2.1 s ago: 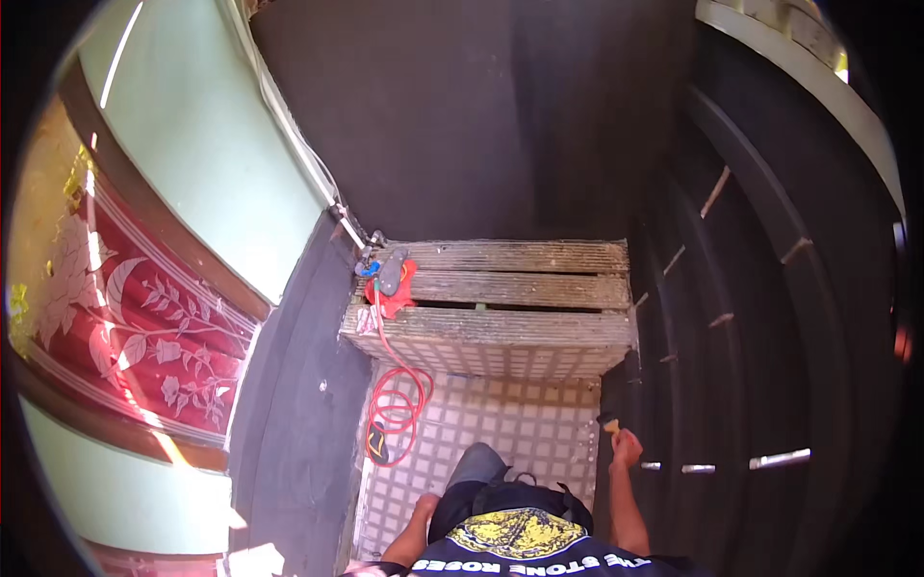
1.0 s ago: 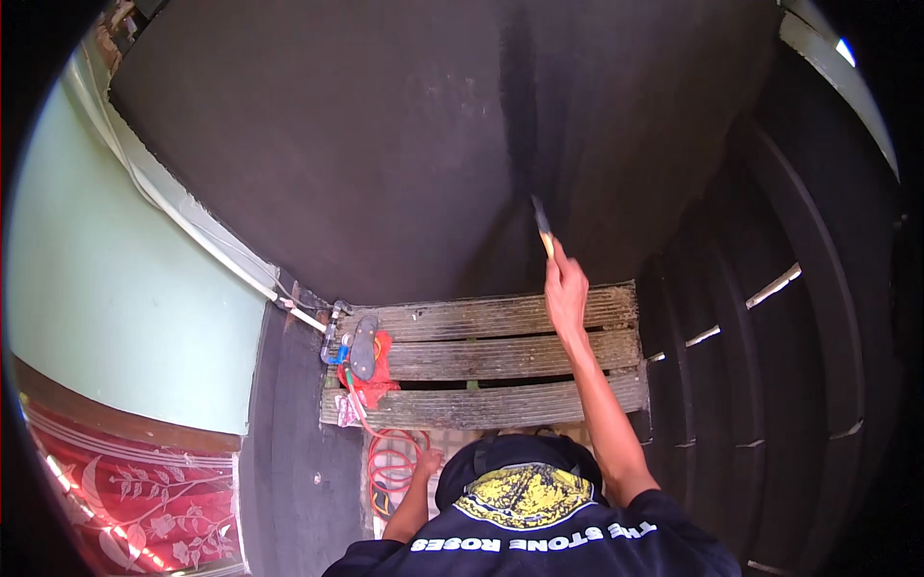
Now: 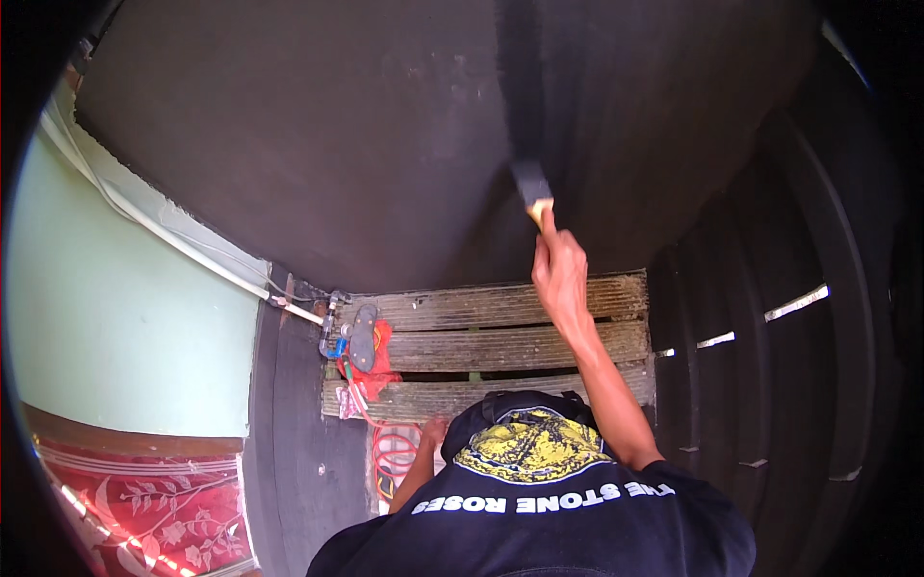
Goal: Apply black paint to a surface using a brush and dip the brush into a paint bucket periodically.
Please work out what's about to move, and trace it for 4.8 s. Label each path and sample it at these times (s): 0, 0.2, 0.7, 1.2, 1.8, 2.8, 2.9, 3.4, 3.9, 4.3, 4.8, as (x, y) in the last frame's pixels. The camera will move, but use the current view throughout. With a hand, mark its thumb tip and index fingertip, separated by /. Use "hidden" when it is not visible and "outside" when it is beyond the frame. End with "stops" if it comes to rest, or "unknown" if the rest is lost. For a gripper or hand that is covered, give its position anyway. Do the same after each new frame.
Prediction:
paintbrush with wooden handle: (539, 208) (535, 205) (537, 220) (536, 223) (556, 182) (531, 210) (542, 218) (545, 186) (543, 176) stops
right hand: (543, 242)/(547, 208) (539, 234)/(543, 204) (538, 235)/(533, 216) (547, 239)/(546, 216) (563, 216)/(559, 189) (535, 245)/(535, 207) (535, 252)/(535, 215) (549, 227)/(556, 183) (548, 225)/(554, 181) (551, 222)/(553, 179) (550, 218)/(560, 168)

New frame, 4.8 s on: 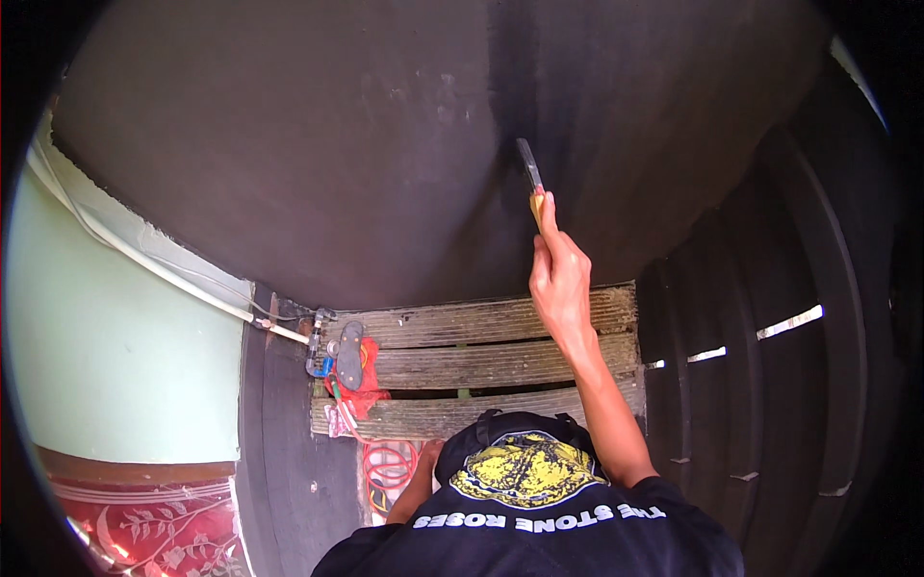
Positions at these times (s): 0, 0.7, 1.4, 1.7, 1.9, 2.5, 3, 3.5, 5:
paintbrush with wooden handle: (537, 199) (521, 247) (535, 284) (551, 184) (530, 241) (526, 233) (523, 235) (517, 229) (557, 253)
left hand: (453, 439)/(457, 441) (452, 445)/(456, 449) (447, 440)/(451, 441) (447, 440)/(450, 442) (446, 443)/(449, 444) (443, 438)/(446, 442) (448, 440)/(454, 447) (447, 445)/(448, 449) (439, 497)/(444, 499)
right hand: (540, 245)/(551, 193) (531, 278)/(531, 238) (538, 305)/(537, 276) (552, 238)/(564, 189) (535, 277)/(538, 241) (531, 272)/(535, 233) (526, 270)/(531, 234) (519, 269)/(528, 230) (554, 293)/(571, 256)

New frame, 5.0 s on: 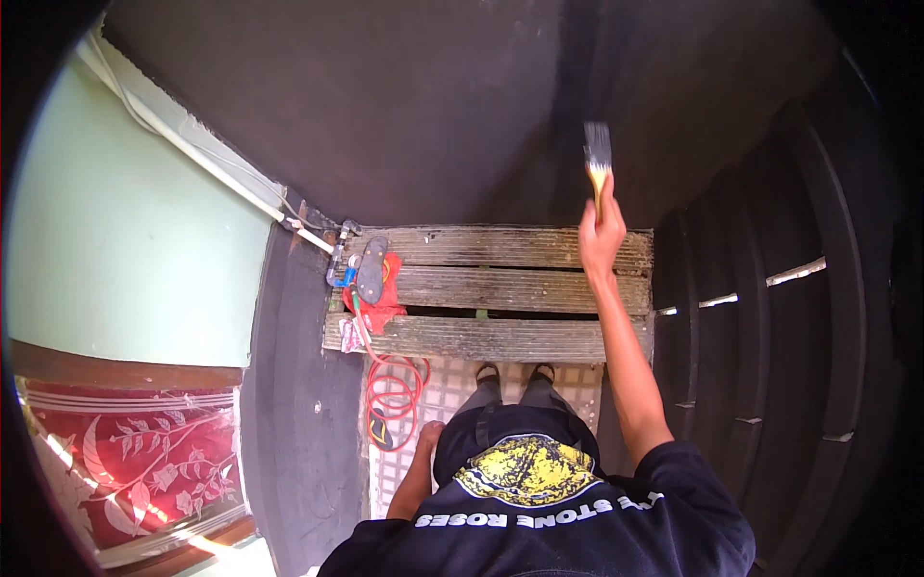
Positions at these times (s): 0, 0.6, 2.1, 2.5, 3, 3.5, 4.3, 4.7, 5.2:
paintbrush with wooden handle: (598, 170) (577, 369) (428, 551) outside outside outside outside outside outside
left hand: (444, 423)/(448, 425) (461, 471)/(467, 469) (568, 567)/(567, 562) outside outside outside outside stops
right hand: (591, 206)/(610, 174) (584, 376)/(586, 379) (427, 551)/(426, 544) outside outside outside outside outside outside

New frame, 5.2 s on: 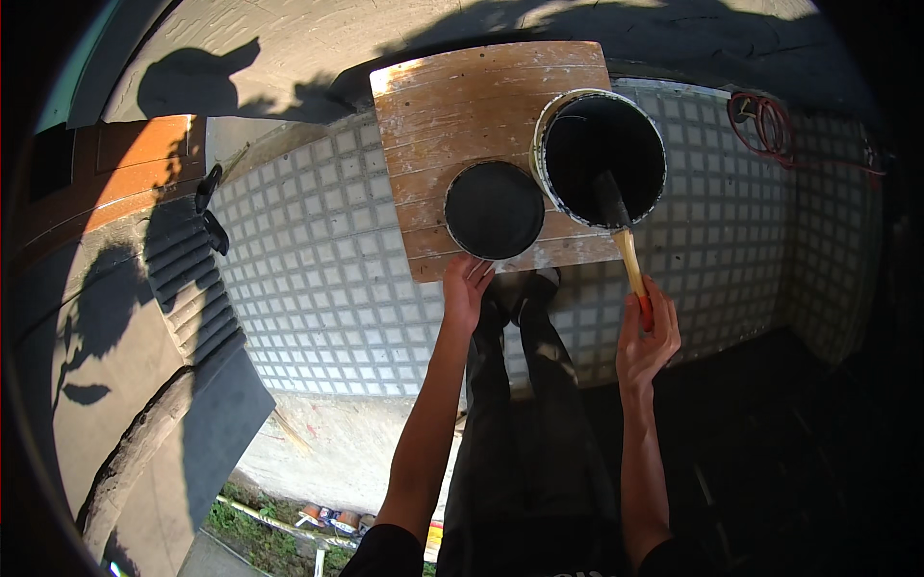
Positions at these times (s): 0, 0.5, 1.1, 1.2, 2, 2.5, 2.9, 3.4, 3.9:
paintbrush with wooden handle: (625, 242) (625, 247) (628, 246) (628, 246) (606, 260) (529, 277) (528, 284) (546, 268) (534, 287)
left hand: (464, 256)/(472, 252) (469, 256)/(480, 249) (477, 254)/(482, 250) (479, 254)/(483, 251) (477, 259)/(488, 252) stops
right hand: (636, 300)/(645, 280) (625, 300)/(636, 275) (625, 298)/(632, 273) (624, 298)/(632, 272) (620, 318)/(624, 289) (549, 320)/(546, 287) (549, 330)/(544, 294) (567, 302)/(564, 276) (558, 317)/(549, 295)

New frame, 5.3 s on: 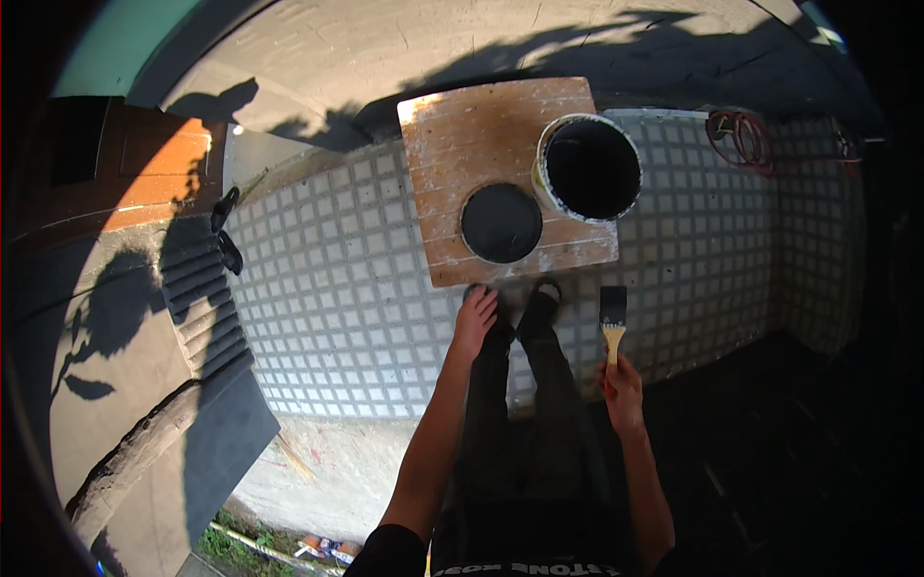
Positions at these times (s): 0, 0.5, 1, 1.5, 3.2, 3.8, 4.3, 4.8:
paintbrush with wooden handle: (612, 333) (672, 409) (713, 415) (739, 423) hidden (884, 277) stops
left hand: (473, 291)/(485, 286) (425, 380)/(424, 373) (586, 290)/(582, 290) (644, 253)/(631, 255) (836, 239)/(838, 231) stops
right hand: (609, 366)/(605, 349) (652, 427)/(657, 415) (699, 423)/(699, 419) (733, 423)/(733, 419) (893, 289)/(895, 293) (882, 280)/(883, 283) stops

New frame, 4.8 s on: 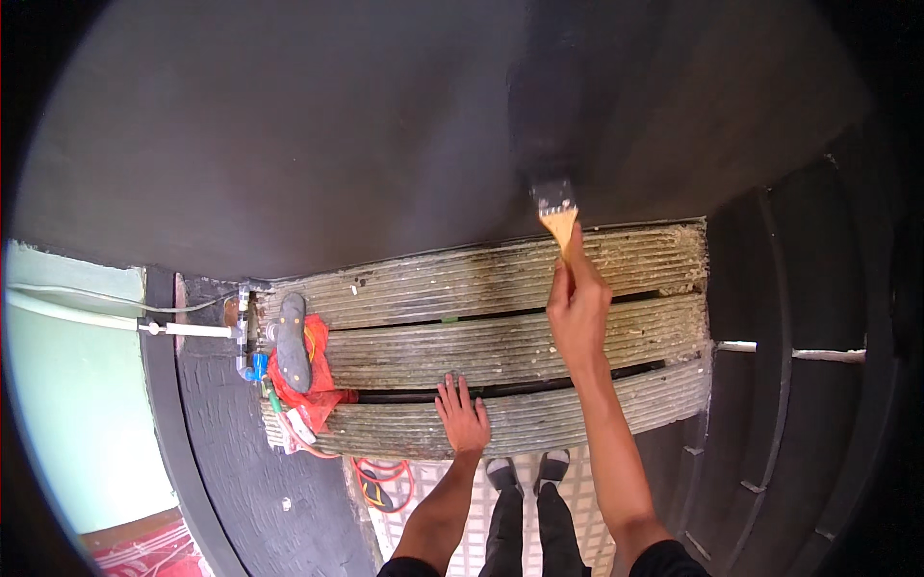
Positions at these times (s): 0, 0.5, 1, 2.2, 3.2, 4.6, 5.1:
paintbrush with wooden handle: (559, 222) (556, 229) (550, 257) (555, 246) (572, 228) (573, 226) (557, 267)
right hand: (563, 267)/(579, 225) (557, 279)/(575, 239) (555, 294)/(562, 264) (558, 296)/(572, 255) (569, 284)/(590, 238) (579, 291)/(595, 241) (573, 309)/(585, 268)

